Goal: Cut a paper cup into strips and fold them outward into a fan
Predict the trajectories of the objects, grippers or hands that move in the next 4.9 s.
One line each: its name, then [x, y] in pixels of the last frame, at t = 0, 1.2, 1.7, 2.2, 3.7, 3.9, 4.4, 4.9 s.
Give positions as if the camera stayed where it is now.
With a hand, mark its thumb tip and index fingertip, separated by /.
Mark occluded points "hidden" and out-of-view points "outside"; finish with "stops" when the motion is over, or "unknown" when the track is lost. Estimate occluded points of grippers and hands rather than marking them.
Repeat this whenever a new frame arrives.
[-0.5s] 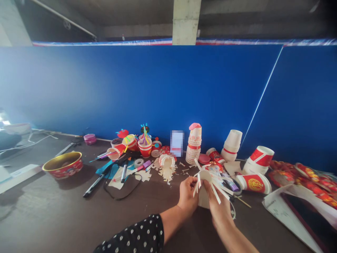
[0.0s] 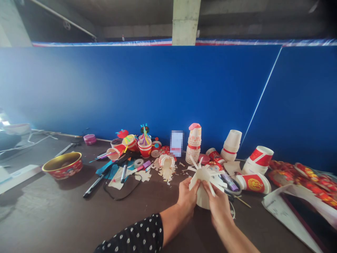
left hand: [202, 177]/[201, 182] [205, 178]/[203, 186] [206, 180]/[205, 180] [206, 180]/[202, 182] [199, 177]/[195, 177] [198, 178]/[194, 176] [199, 176]/[196, 174] [197, 173]/[193, 172]

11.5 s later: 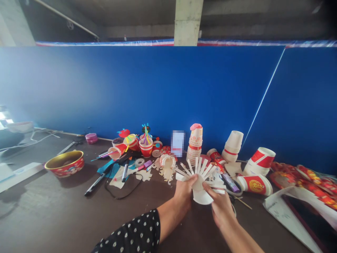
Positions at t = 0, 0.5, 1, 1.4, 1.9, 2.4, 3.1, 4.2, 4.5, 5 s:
right hand: [203, 181]/[204, 173] [207, 180]/[207, 176] [208, 180]/[209, 173] [207, 181]/[208, 174] [204, 181]/[204, 174] [205, 181]/[208, 172] [205, 180]/[206, 172] [207, 180]/[208, 172] stops

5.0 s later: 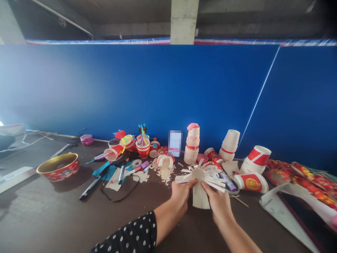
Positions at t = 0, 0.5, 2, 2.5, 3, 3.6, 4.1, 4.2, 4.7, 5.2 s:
white paper cup cut into strips: [200, 180] [198, 182] [199, 201] [195, 204] [197, 203] [194, 198] [194, 197] [192, 197] stops
left hand: [199, 178]/[193, 174] [193, 173]/[189, 170] [207, 198]/[211, 198] [195, 195]/[202, 174] [203, 207]/[198, 178] [195, 204]/[194, 177] [195, 216]/[194, 176] [192, 216]/[192, 175] [194, 198]/[197, 185] [193, 197]/[193, 183]

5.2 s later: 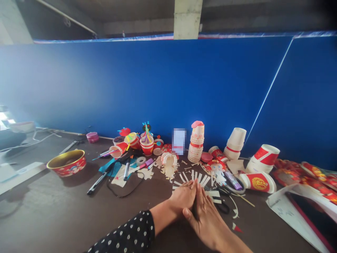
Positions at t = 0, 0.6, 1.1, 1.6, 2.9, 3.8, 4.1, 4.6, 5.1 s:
left hand: [197, 195]/[198, 181] [201, 214]/[199, 185] [198, 209]/[195, 181] [196, 212]/[197, 182] [192, 209]/[192, 178] [197, 213]/[193, 179] stops
right hand: [183, 211]/[195, 186] [191, 201]/[198, 184] [203, 185]/[211, 173] [191, 196]/[195, 175] [187, 205]/[193, 184] [192, 200]/[200, 185] [191, 208]/[197, 189] [189, 214]/[197, 189] [189, 215]/[194, 193]

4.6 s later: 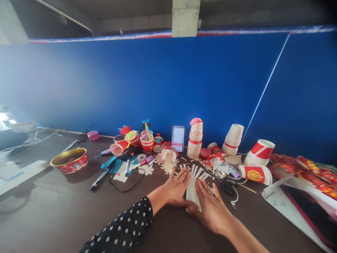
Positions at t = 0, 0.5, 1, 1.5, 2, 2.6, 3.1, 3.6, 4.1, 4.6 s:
left hand: [195, 206]/[193, 173] [195, 206]/[192, 174] [195, 205]/[192, 174] [197, 207]/[197, 180] [193, 209]/[194, 192] [194, 198]/[194, 188] [192, 198]/[193, 183] [192, 203]/[193, 182] [195, 209]/[193, 183] [194, 212]/[193, 183]
right hand: [188, 205]/[195, 183] [188, 206]/[193, 187] [188, 207]/[192, 191] [186, 219]/[190, 189] [188, 218]/[192, 191] [188, 206]/[190, 182] [188, 207]/[190, 182] [191, 202]/[192, 182] [193, 204]/[193, 183] [196, 209]/[193, 183]

